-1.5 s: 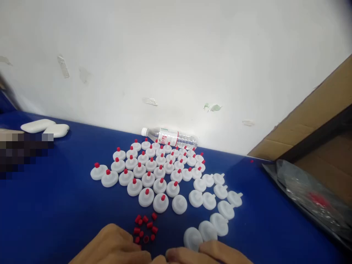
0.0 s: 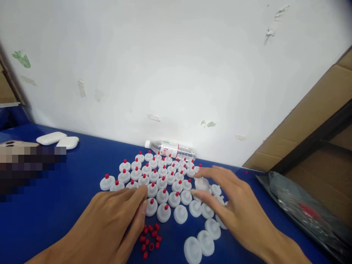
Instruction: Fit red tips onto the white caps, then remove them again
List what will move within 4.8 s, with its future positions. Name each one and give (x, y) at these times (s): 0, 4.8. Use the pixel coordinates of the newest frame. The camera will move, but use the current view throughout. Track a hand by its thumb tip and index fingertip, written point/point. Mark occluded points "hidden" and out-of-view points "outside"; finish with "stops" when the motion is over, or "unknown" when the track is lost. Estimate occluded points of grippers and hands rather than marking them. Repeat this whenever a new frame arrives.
right hand: (195, 191)/(191, 179) outside

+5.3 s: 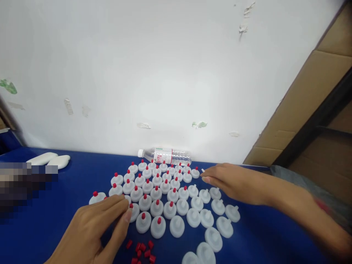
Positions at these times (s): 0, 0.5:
right hand: (201, 178)/(208, 189) (198, 181)/(199, 189)

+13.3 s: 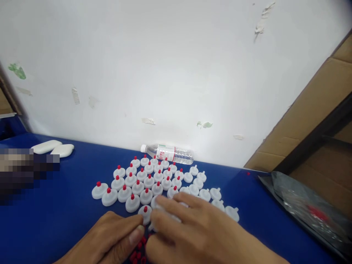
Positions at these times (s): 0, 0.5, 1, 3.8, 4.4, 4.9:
right hand: (156, 223)/(164, 244) (191, 168)/(181, 162) (183, 176)/(176, 179) (150, 261)/(155, 261) (179, 179)/(176, 187) (178, 182)/(174, 189)

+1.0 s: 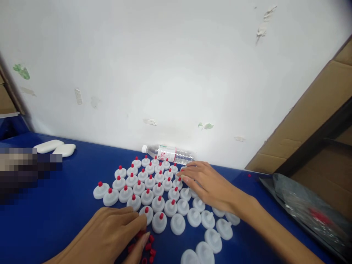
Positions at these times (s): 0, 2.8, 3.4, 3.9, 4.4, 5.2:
white plastic cap: (174, 194) (174, 194) (174, 194) (174, 194) (173, 196) (159, 248)
left hand: (142, 232)/(138, 246) (147, 246)/(140, 259) (147, 240)/(149, 243) (146, 238)/(147, 243) (145, 235)/(153, 221) (144, 248)/(142, 263)
right hand: (184, 177)/(178, 180) (152, 262)/(157, 262) (180, 180)/(177, 188) (179, 183)/(175, 190) (175, 203)/(173, 206) outside/(155, 262)

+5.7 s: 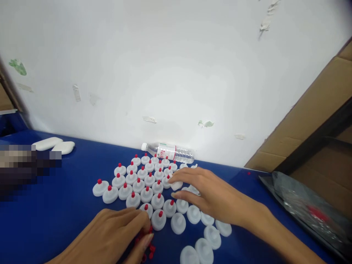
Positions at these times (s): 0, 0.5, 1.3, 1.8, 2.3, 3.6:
white plastic cap: (158, 219) (158, 219) (158, 235) (158, 246) hidden (167, 234)
white plastic cap: (177, 185) (175, 188) (172, 193) stops
small red tip: (161, 213) (161, 213) (145, 234) hidden hidden hidden
right hand: (177, 197)/(169, 184) (169, 218)/(167, 219) (153, 255)/(136, 224) outside/(143, 248) (171, 234)/(165, 230) (163, 233)/(165, 215)

